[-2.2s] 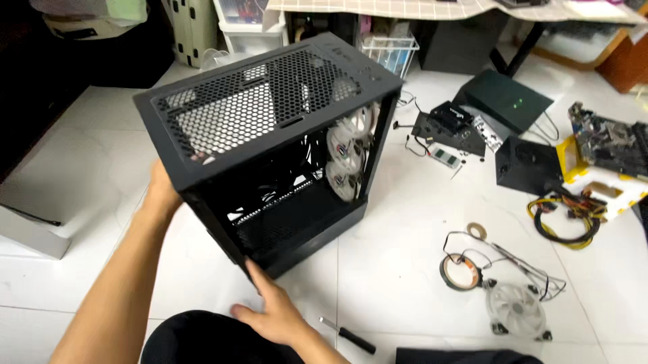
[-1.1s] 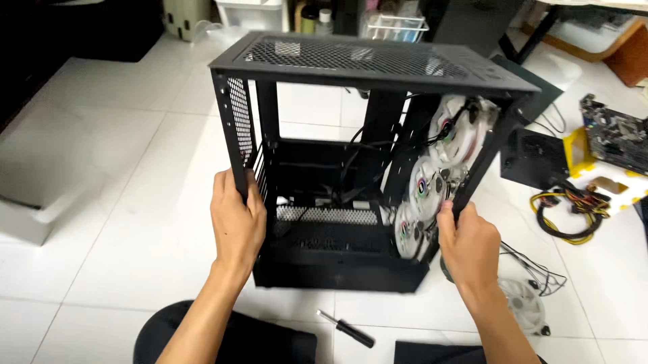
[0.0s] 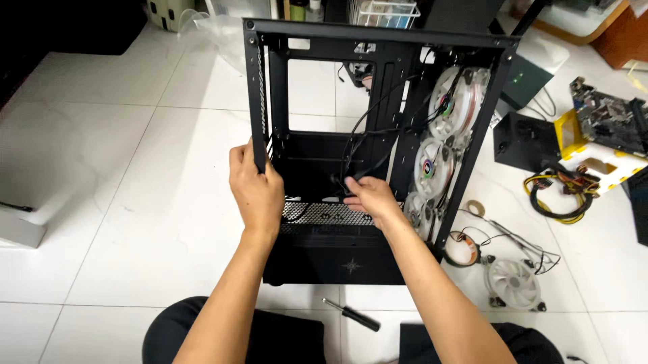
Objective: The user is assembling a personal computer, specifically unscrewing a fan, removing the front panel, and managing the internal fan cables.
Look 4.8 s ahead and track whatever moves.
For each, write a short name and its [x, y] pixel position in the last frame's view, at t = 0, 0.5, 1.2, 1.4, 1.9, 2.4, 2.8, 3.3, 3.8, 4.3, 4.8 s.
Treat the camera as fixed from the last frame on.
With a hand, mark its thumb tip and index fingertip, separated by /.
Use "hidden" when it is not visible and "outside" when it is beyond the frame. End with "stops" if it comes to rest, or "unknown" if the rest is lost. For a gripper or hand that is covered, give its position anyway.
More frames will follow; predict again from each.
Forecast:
black PC case: [359, 157] [360, 159] [352, 171] [353, 172] [354, 168] [363, 159] stops
bundle of black case cables: [349, 182] [385, 201] [372, 210] [379, 217] [377, 233] [373, 244] [388, 247] [406, 248] [413, 259] [408, 250] [407, 245]
left hand: [262, 153]/[264, 139] [262, 153]/[262, 134] [264, 161]/[268, 138] [265, 160]/[267, 135] [266, 162]/[267, 136] [260, 160]/[263, 136] [261, 151]/[264, 142] [260, 160]/[262, 137] [260, 157]/[264, 138] [260, 155]/[268, 149] [257, 152]/[262, 162]
right hand: [345, 177]/[355, 182] [396, 187]/[390, 191] [373, 173]/[361, 179] [373, 172]/[350, 184] [385, 221]/[368, 210] [381, 231]/[366, 239] [398, 233]/[394, 224] [401, 270]/[394, 278] [413, 276]/[403, 263] [423, 279]/[417, 271] [416, 245]/[421, 245]

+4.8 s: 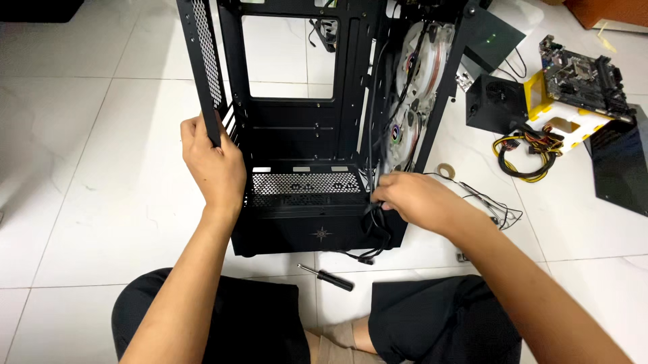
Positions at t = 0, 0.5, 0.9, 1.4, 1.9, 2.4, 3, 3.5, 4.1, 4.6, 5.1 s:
bundle of black case cables: [375, 207] [375, 210] [378, 192] [388, 196] [370, 208] [385, 213] [373, 223] [375, 209] [372, 191] [353, 191] [357, 200]
left hand: [215, 118]/[222, 128] [213, 118]/[218, 119] [218, 122]/[217, 104] [219, 124]/[217, 103] [221, 127]/[218, 100] [219, 128]/[217, 101] [218, 129]/[210, 100] [219, 136]/[209, 105] [217, 136]/[208, 104] [215, 136]/[193, 100] [225, 154]/[200, 111]
right hand: [384, 207]/[388, 207] [382, 218]/[386, 205] [385, 199]/[388, 191] [410, 168]/[394, 170] [410, 229]/[372, 239] [378, 219]/[383, 202] [379, 237]/[367, 223] [376, 213]/[376, 210] [376, 178]/[364, 183] [362, 185]/[351, 177] [354, 223]/[355, 196]

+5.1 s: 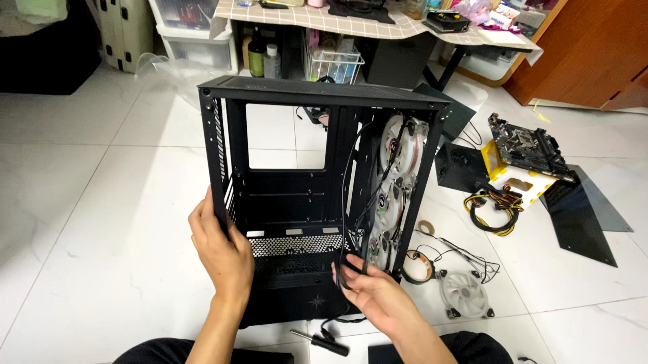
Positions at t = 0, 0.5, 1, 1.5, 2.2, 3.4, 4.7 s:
bundle of black case cables: [349, 263] [362, 275] [373, 280] [379, 254] [386, 212] [354, 162] [373, 228]
left hand: [227, 224]/[209, 188] [224, 226]/[206, 192] [223, 223]/[207, 193] [224, 229]/[207, 195] [225, 222]/[211, 192] [225, 224]/[211, 195] [227, 231]/[217, 205]
right hand: [348, 285]/[347, 259] [358, 288]/[364, 261] [342, 299]/[358, 292] [373, 259]/[377, 263] [396, 199]/[381, 199] [352, 133]/[340, 138] [430, 157]/[432, 152]

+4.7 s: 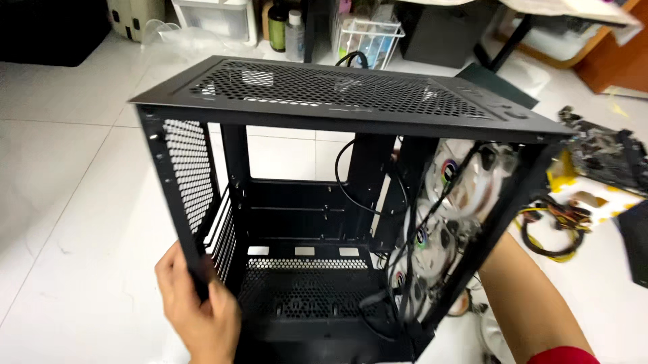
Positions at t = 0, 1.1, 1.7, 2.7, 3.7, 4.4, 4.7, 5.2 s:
black PC case: [329, 217] [320, 226] [323, 242] [323, 235] [320, 241] [315, 247] [316, 247] [324, 250]
bundle of black case cables: [390, 243] [390, 243] [390, 243] [380, 248] [385, 218] [386, 215] [388, 214] [386, 223]
left hand: [204, 272]/[191, 239] [204, 280]/[185, 240] [200, 276]/[176, 236] [204, 267]/[177, 229] [203, 270]/[176, 232] [195, 274]/[173, 242] stops
right hand: [479, 166]/[482, 158] [514, 233]/[523, 233] [451, 293]/[443, 293] [352, 168]/[397, 146] [376, 134]/[418, 123] [425, 101]/[418, 115] [413, 104]/[412, 114] [365, 143]/[356, 144]

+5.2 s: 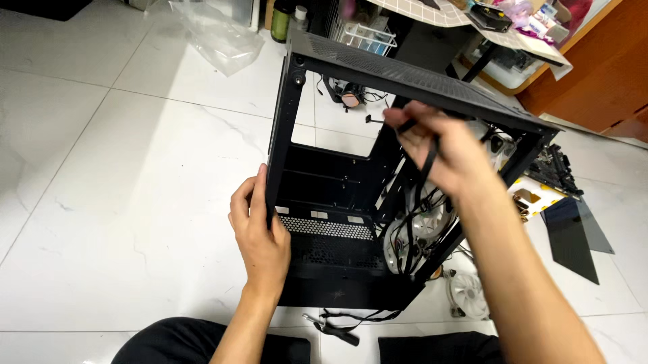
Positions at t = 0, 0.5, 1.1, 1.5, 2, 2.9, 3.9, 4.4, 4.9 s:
black PC case: [380, 184] [376, 186] [381, 190] [380, 183] [373, 183] [367, 189] [374, 183] [375, 185] [369, 189]
bundle of black case cables: [425, 167] [422, 166] [443, 204] [531, 235] [545, 279] [375, 235] [348, 214] hidden hidden
left hand: [265, 204]/[261, 167] [267, 206]/[263, 164] [267, 200]/[260, 171] [269, 208]/[266, 163] [272, 208]/[271, 155] [273, 206]/[271, 160] stops
right hand: [414, 108]/[405, 109] [422, 129]/[394, 139] [467, 136]/[453, 127] [536, 205]/[534, 186] [523, 225]/[504, 222] [409, 238]/[399, 243] [341, 194]/[332, 199] unknown

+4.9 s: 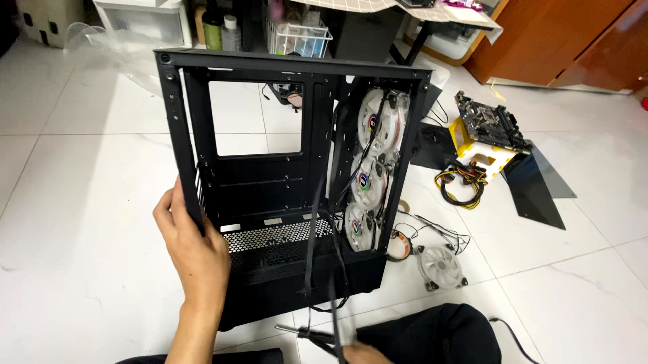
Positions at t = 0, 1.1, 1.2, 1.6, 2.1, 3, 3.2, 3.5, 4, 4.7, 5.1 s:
bundle of black case cables: hidden [344, 278] [351, 280] [372, 284] [368, 254] [339, 188] [339, 190] [335, 185] [336, 173] [328, 172] [331, 197]
left hand: [198, 218]/[179, 176] [201, 215]/[183, 176] [202, 219]/[182, 176] [202, 223]/[181, 177] [204, 228]/[183, 179] [203, 229]/[182, 179] [206, 231]/[182, 179] [204, 231]/[182, 178] [203, 229]/[182, 179] [204, 231]/[181, 177] [206, 224]/[184, 175]

